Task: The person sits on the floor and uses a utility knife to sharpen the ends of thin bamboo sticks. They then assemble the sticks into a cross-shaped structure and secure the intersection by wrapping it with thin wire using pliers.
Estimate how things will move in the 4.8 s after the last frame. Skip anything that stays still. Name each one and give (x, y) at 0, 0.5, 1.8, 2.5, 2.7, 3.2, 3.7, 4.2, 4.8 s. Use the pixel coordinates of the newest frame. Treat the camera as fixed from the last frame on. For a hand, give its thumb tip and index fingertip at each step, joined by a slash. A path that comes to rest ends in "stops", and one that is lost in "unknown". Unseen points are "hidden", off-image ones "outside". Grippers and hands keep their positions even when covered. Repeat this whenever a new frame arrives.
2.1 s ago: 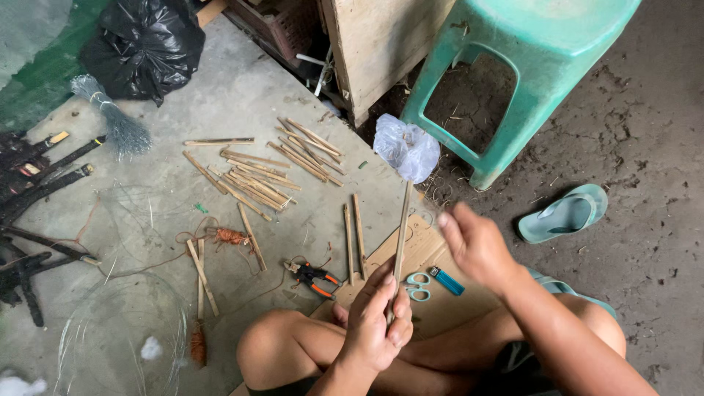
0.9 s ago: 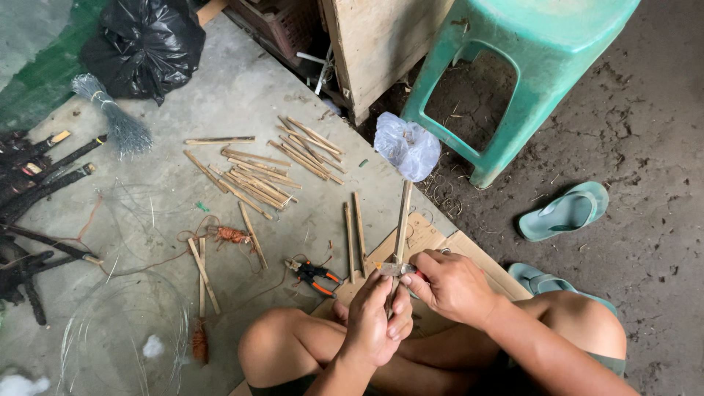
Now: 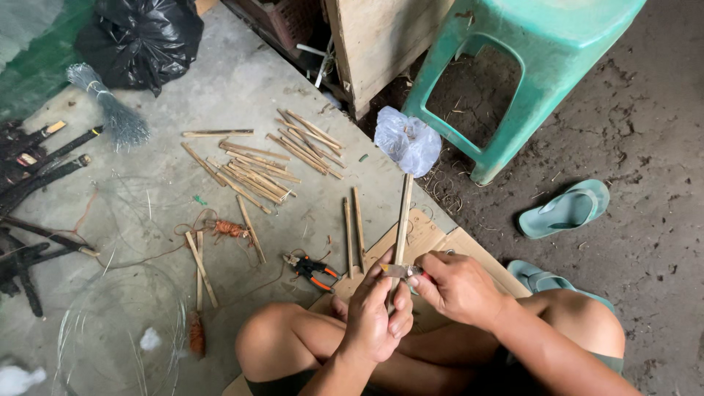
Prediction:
pale flat bamboo stick: (401, 242) (422, 264) (410, 252) (410, 243) (371, 220) (365, 226) (390, 238) (400, 258) (404, 264)
red utility knife: (424, 274) (473, 190) (430, 266) (491, 227) (443, 273) (431, 252) (437, 235) (461, 213) (486, 180)
left hand: (388, 275)/(400, 250) (399, 298)/(417, 275) (391, 280)/(407, 258) (344, 260)/(388, 249) (379, 253)/(378, 230) (375, 264)/(379, 243) (391, 274)/(394, 248) (397, 281)/(402, 262) (395, 295)/(401, 277)
right hand: (414, 279)/(429, 273) (470, 188)/(477, 198) (424, 271)/(436, 267) (477, 200)/(472, 204) (437, 238)/(424, 252) (424, 254)/(429, 249) (406, 246)/(425, 237) (425, 215)/(450, 213) (473, 175)/(487, 183)

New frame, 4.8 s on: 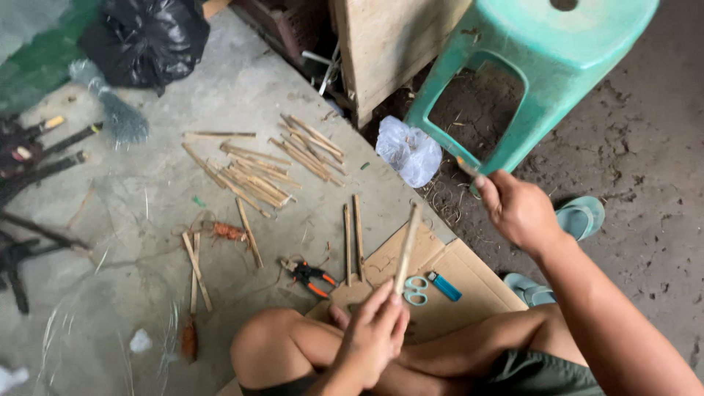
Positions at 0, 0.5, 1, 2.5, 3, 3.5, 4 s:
red utility knife: (486, 184) (425, 270) (449, 214) (483, 192) (431, 268) (436, 249) (436, 252)
left hand: (393, 294)/(399, 278) (391, 273)/(405, 259) (399, 285)/(407, 262) (401, 297)/(412, 282) (394, 273)/(402, 250) (398, 284)/(404, 258) (402, 287)/(407, 262)
right hand: (474, 179)/(488, 187) (411, 279)/(422, 267) (436, 216)/(455, 216) (478, 190)/(486, 200) (414, 275)/(432, 271) (424, 251)/(436, 247) (425, 256)/(436, 246)

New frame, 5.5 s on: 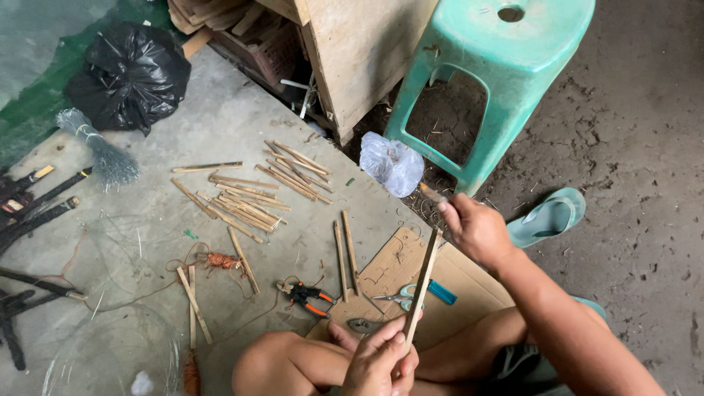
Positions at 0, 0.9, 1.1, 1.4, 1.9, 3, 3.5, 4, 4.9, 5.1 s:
pale flat bamboo stick: (418, 303) (397, 282) (395, 278) (395, 280) (410, 285) (398, 276) (437, 305) (390, 269) (393, 276) (412, 285)
red utility knife: (450, 207) (440, 247) (419, 297) (427, 277) (460, 207) (433, 257) (459, 196) (429, 273) (426, 245) (459, 201)
left hand: (404, 333)/(422, 309) (393, 314)/(400, 292) (395, 306)/(404, 299) (391, 310)/(396, 284) (402, 321)/(410, 296) (393, 310)/(400, 281) (424, 345)/(430, 311) (383, 295)/(396, 279) (389, 311)/(394, 286) (404, 329)/(408, 301)
right hand: (440, 211)/(453, 215) (432, 254)/(439, 250) (407, 306)/(413, 289) (413, 284)/(420, 272) (452, 205)/(461, 213) (423, 261)/(431, 258) (453, 200)/(461, 212) (418, 275)/(424, 271) (418, 247)/(434, 244) (451, 201)/(458, 205)

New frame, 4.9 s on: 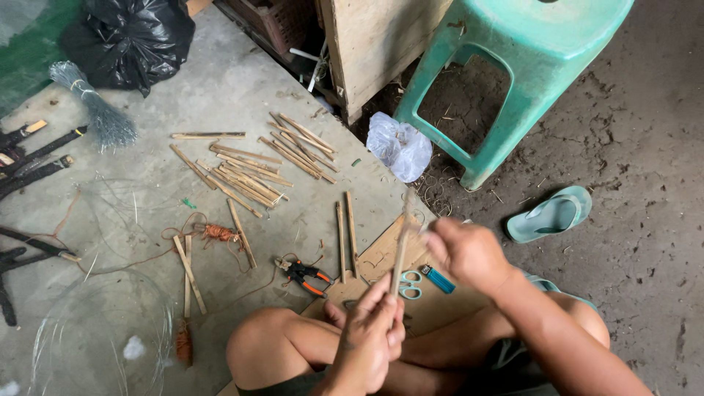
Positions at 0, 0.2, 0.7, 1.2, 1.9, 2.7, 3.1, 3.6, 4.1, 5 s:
pale flat bamboo stick: (398, 264) (417, 275) (405, 264) (406, 269) (436, 282) (403, 260) (431, 282) (427, 282) (436, 291) (339, 239)
red utility knife: (433, 235) (471, 193) (441, 232) (460, 205) (467, 196) (445, 224) (481, 193) (472, 224) (464, 254) (436, 278)
left hand: (392, 299)/(398, 274) (407, 318)/(411, 290) (401, 292)/(407, 267) (399, 305)/(406, 279) (420, 330)/(422, 299) (396, 296)/(395, 270) (407, 324)/(411, 295) (410, 320)/(415, 297) (424, 321)/(424, 325) (342, 264)/(339, 260)
right hand: (425, 237)/(441, 235) (463, 192)/(469, 197) (424, 239)/(440, 239) (453, 204)/(464, 214) (459, 198)/(472, 208) (436, 224)/(445, 224) (471, 200)/(483, 211) (474, 207)/(472, 215) (452, 234)/(447, 230) (430, 279)/(440, 261)

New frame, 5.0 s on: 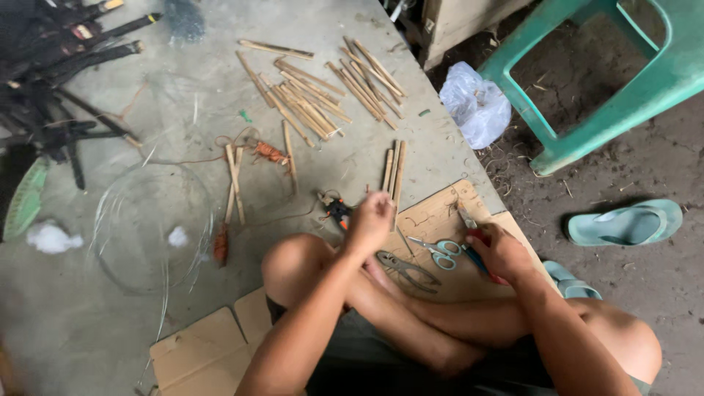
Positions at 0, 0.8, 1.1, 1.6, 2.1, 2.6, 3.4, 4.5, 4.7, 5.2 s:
red utility knife: (481, 242) (489, 236) (489, 236) (489, 236) (456, 237) (460, 247) stops
stick spool of orange wire: (221, 244) (221, 244) (221, 244) (221, 244) (210, 244) (236, 232) (242, 278) (231, 188) (347, 207) (407, 266)
left hand: (390, 204)/(387, 200) (523, 277)/(500, 275) (542, 388)/(498, 343) (429, 301)/(425, 283) (229, 244)/(212, 239) (271, 240)/(266, 222) (312, 246)/(297, 230) (255, 189)/(239, 160) (347, 212)/(354, 199) (390, 194)/(380, 192)
right hand: (473, 242)/(487, 228) (451, 310)/(442, 287) (433, 311)/(429, 284) (481, 245)/(493, 219) (457, 247)/(457, 231) (419, 248)/(423, 216) (354, 257)/(341, 250) (362, 272)/(335, 287) (372, 267)/(346, 281) (490, 233)/(482, 225)

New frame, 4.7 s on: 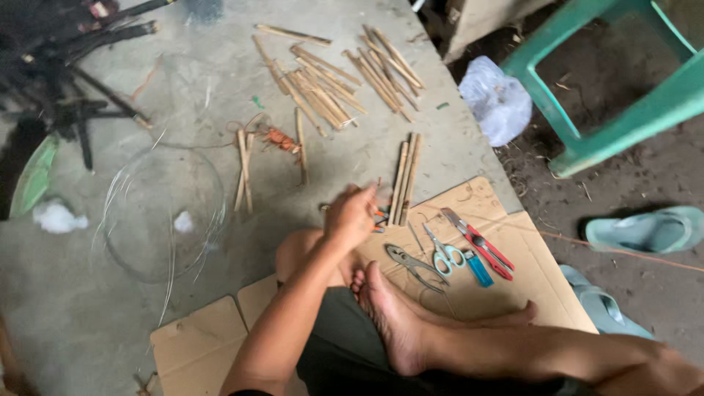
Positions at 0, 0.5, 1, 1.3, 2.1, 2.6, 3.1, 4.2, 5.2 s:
pale flat bamboo stick: (406, 178) (406, 178) (406, 178) (406, 178) (406, 178) (406, 178) (415, 190) (450, 188) (436, 194)
stick spool of orange wire: (368, 204) (415, 283) stops
thin bamboo stick: (398, 184) (408, 187) (383, 195) (390, 191) (404, 190) (383, 183) (381, 178) stops
brown bamboo stick: (411, 180) (411, 180) (411, 180) (411, 180) (411, 180) (411, 180) (411, 180) (454, 190) (436, 197)
left hand: (367, 206)/(375, 192) (414, 189)/(403, 186) (390, 191)/(383, 188) (395, 191)/(392, 190) (412, 189)/(405, 183) (386, 182)/(379, 177) (409, 192)/(397, 184) (461, 193)/(460, 186) (399, 226)/(400, 222)
right hand: (390, 267)/(361, 277) (521, 240)/(513, 229) (509, 234)/(510, 230) (509, 239)/(511, 235) (506, 239)/(506, 235) (505, 248)/(505, 242) (504, 249)/(504, 244) (498, 277)/(494, 275) (486, 181)/(494, 178)

